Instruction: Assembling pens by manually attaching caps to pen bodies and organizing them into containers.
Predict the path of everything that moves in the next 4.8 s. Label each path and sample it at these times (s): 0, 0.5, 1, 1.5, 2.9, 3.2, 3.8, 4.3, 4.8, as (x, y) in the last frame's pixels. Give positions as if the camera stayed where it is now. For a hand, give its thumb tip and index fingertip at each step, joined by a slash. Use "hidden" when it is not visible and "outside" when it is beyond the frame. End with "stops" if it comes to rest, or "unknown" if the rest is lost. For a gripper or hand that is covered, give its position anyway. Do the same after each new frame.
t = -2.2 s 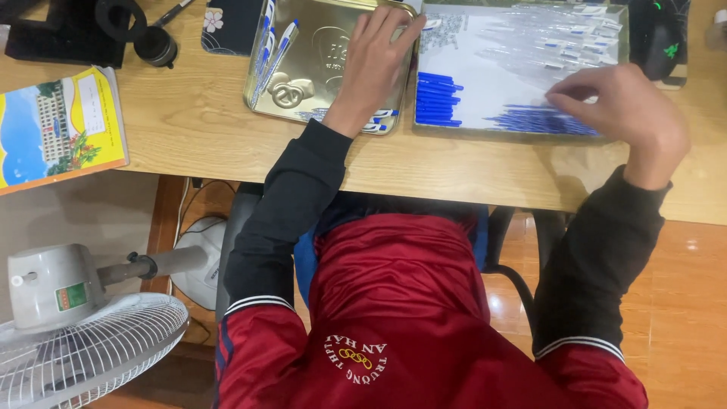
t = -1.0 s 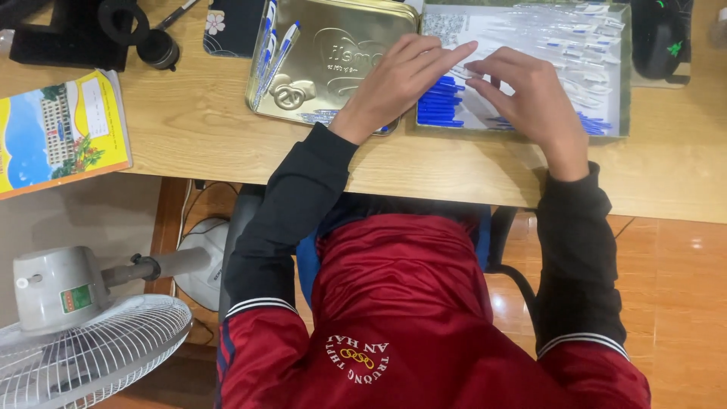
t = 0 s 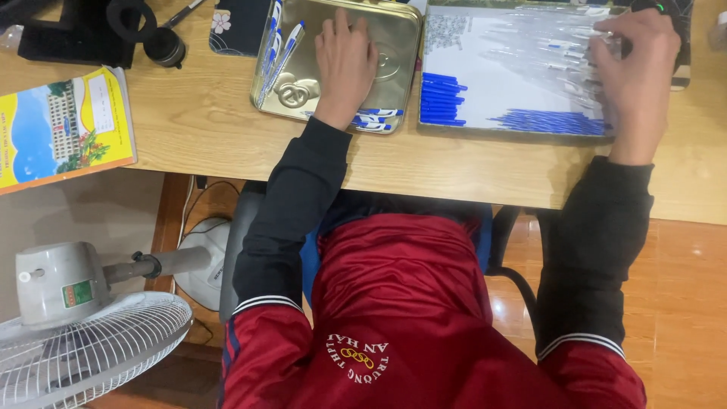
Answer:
clear pen with white and blue clip: (283, 59) (283, 59) (280, 67) (387, 31) (429, 50) (427, 50) (429, 50) (432, 48) (437, 52)
left hand: (365, 44)/(361, 35) (356, 32)/(354, 31) (305, 45)/(311, 47) (380, 45)/(399, 24) (431, 67)/(429, 50) (432, 66)/(428, 48) (429, 60)/(425, 46) (413, 56)/(423, 48) (431, 58)/(433, 45)
right hand: (598, 39)/(596, 28) (600, 32)/(595, 31) (606, 27)/(594, 28) (526, 35)/(522, 35) (428, 86)/(430, 104) (424, 90)/(430, 109) (420, 105)/(436, 115) (425, 95)/(440, 115) (463, 50)/(456, 43)

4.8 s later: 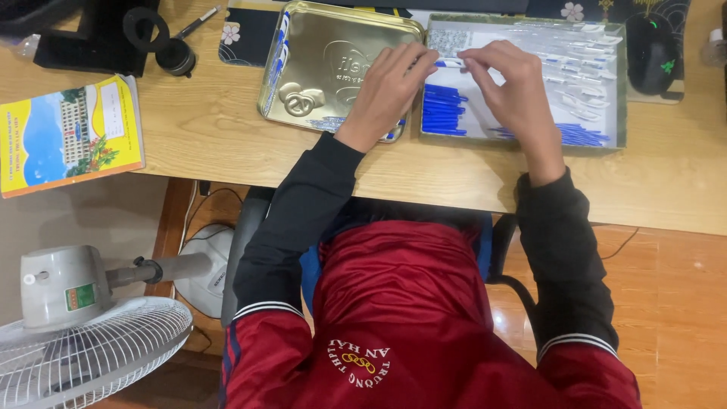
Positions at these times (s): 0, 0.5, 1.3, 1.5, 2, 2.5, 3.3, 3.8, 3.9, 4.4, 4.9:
clear pen with white and blue clip: (438, 64) (428, 60) (411, 43) (410, 43) (410, 43) (430, 59) (426, 43) hidden hidden hidden (444, 54)
blue pen plunger: hidden (491, 57) (480, 72) (460, 90) (441, 111) hidden hidden hidden hidden hidden hidden
thin blue ink refill: hidden (463, 57) (457, 27) (455, 27) (454, 27) (480, 62) (490, 58) (493, 75) (502, 75) (529, 112) (526, 105)
left hand: (433, 69)/(435, 58) (417, 61)/(419, 65) (404, 48)/(408, 47) (403, 49)/(407, 46) (403, 48)/(406, 48) (427, 66)/(431, 54) (391, 56)/(418, 40) (411, 44)/(425, 36) (409, 40)/(422, 34) (395, 50)/(419, 30) (421, 59)/(439, 49)
right hand: (464, 62)/(457, 56) (502, 55)/(500, 51) (490, 71)/(489, 67) (465, 90)/(464, 87) (445, 111)/(443, 110) (476, 61)/(483, 25) (499, 62)/(494, 70) (497, 78)/(494, 74) (509, 79)/(504, 71) (563, 118)/(565, 104) (520, 98)/(521, 87)

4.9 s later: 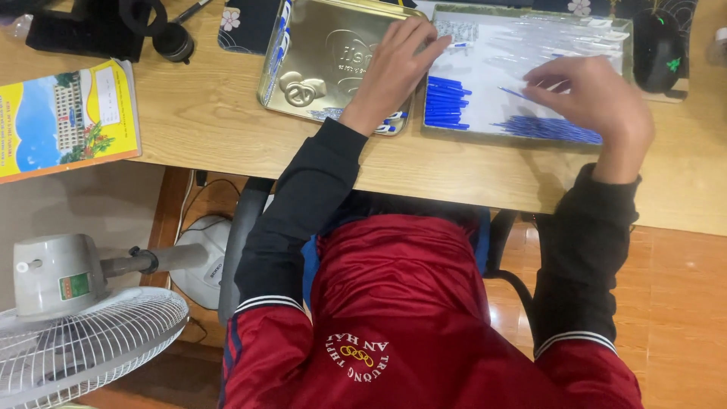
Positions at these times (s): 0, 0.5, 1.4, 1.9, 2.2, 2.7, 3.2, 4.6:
clear pen with white and blue clip: (450, 45) (448, 50) (557, 33) (587, 37) (586, 34) (585, 32) (562, 35) hidden
thin blue ink refill: (532, 100) (540, 123) hidden hidden hidden hidden hidden hidden
clear pen with white and blue clip: hidden hidden hidden (271, 51) (271, 51) (293, 23) (341, 29) (444, 57)
left hand: (427, 50)/(446, 40) (426, 57)/(446, 43) (398, 31)/(408, 13) (375, 43)/(374, 34) (314, 23)/outside (292, 34)/(286, 20) (337, 34)/(329, 16) (434, 68)/(441, 52)
right hand: (526, 93)/(527, 81) (526, 116)/(522, 113) (565, 34)/(568, 26) (604, 45)/(608, 29) (611, 37)/(604, 29) (608, 36)/(602, 29) (587, 31)/(576, 29) (478, 47)/(476, 47)

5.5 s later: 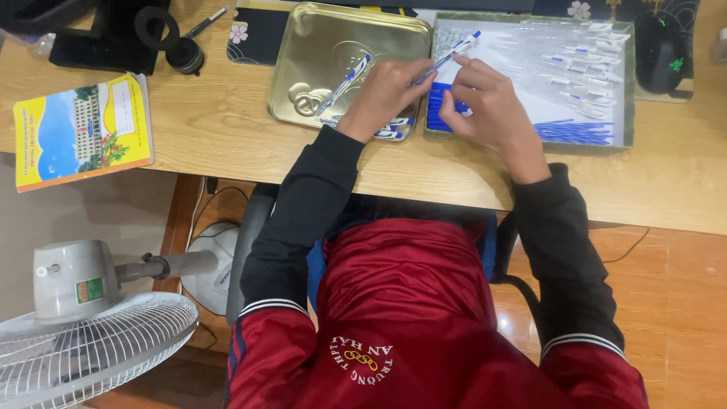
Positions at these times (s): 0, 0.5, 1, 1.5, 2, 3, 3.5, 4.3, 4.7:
black computer mouse with green logo: (661, 53) (661, 53) (661, 53) (661, 53) (661, 53) (661, 53) (644, 47) (684, 45) (684, 47)
clear pen with white and blue clip: (443, 60) (448, 60) (456, 61) (450, 57) (438, 57) (434, 44) stops
blue pen plunger: hidden hidden hidden (493, 47) (514, 28) hidden hidden hidden hidden
left hand: (435, 77)/(435, 68) (434, 78)/(432, 75) (442, 72)/(442, 63) (439, 68)/(440, 55) (426, 65)/(424, 74) (425, 58)/(428, 46) (427, 60)/(428, 52) stops
right hand: (442, 89)/(454, 105) (438, 87)/(451, 103) (482, 44)/(482, 32) (500, 40)/(491, 41) (535, 21)/(530, 21) (588, 22)/(574, 26) (622, 51)/(659, 13) (686, 68)/(701, 24) (683, 68)/(700, 26)

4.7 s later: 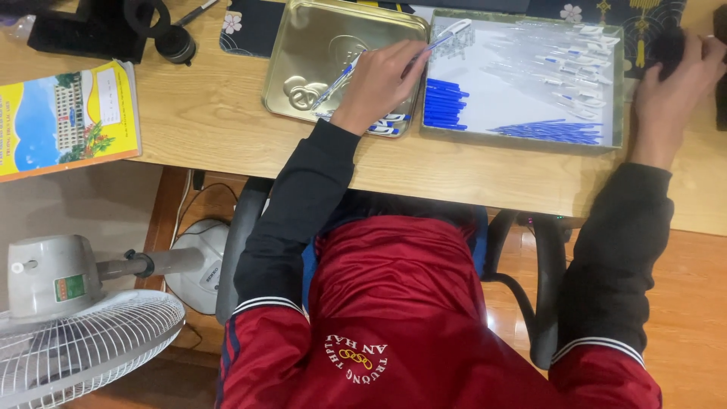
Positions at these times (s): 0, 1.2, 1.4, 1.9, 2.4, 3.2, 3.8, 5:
black computer mouse with green logo: (669, 51) (664, 46) (664, 45) (662, 43) (644, 47) (647, 46) (664, 59) (664, 59)
left hand: (428, 58)/(430, 48) (431, 62)/(432, 56) (432, 61)/(432, 57) (430, 61)/(431, 54) (430, 61)/(431, 54) (432, 62)/(432, 56) (432, 61)/(440, 44) (394, 53)/(433, 36)
right hand: (667, 72)/(684, 33) (655, 58)/(677, 23) (656, 58)/(677, 23) (655, 61)/(675, 25) (620, 47)/(644, 25) (635, 58)/(653, 26) (581, 37)/(575, 31) (481, 76)/(477, 63)

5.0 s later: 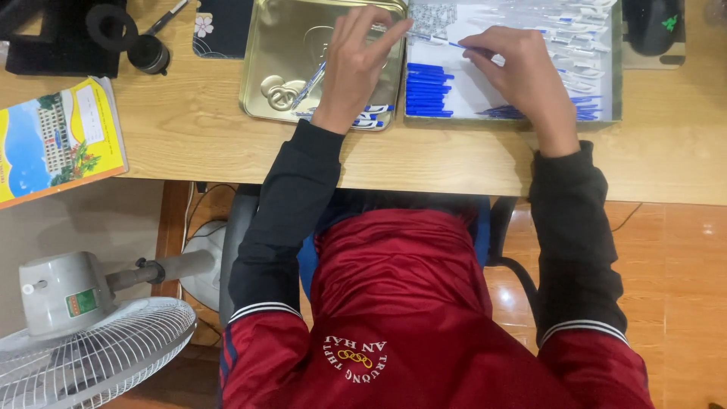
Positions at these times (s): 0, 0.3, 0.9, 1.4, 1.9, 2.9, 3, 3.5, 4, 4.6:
clear pen with white and blue clip: (418, 34) (395, 21) (394, 16) (392, 14) (420, 23) hidden hidden hidden hidden hidden
thin blue ink refill: (463, 47) (480, 32) (481, 27) (510, 50) (538, 79) (545, 82) stops
clear pen with white and blue clip: (311, 83) (311, 83) (311, 83) (311, 83) (311, 83) (311, 83) (311, 83) (334, 52) (343, 24) (403, 24)
left hand: (371, 39)/(407, 18) (368, 27)/(391, 3) (374, 20)/(384, 6) (375, 20)/(384, 4) (399, 33)/(408, 20) (363, 28)/(362, 13) (360, 34)/(353, 31) (332, 22)/(326, 32) (351, 31)/(346, 36) (391, 35)/(404, 8)
right hand: (464, 56)/(458, 43) (494, 41)/(490, 32) (505, 29)/(502, 38) (539, 48)/(537, 41) (544, 80)/(547, 64) unknown

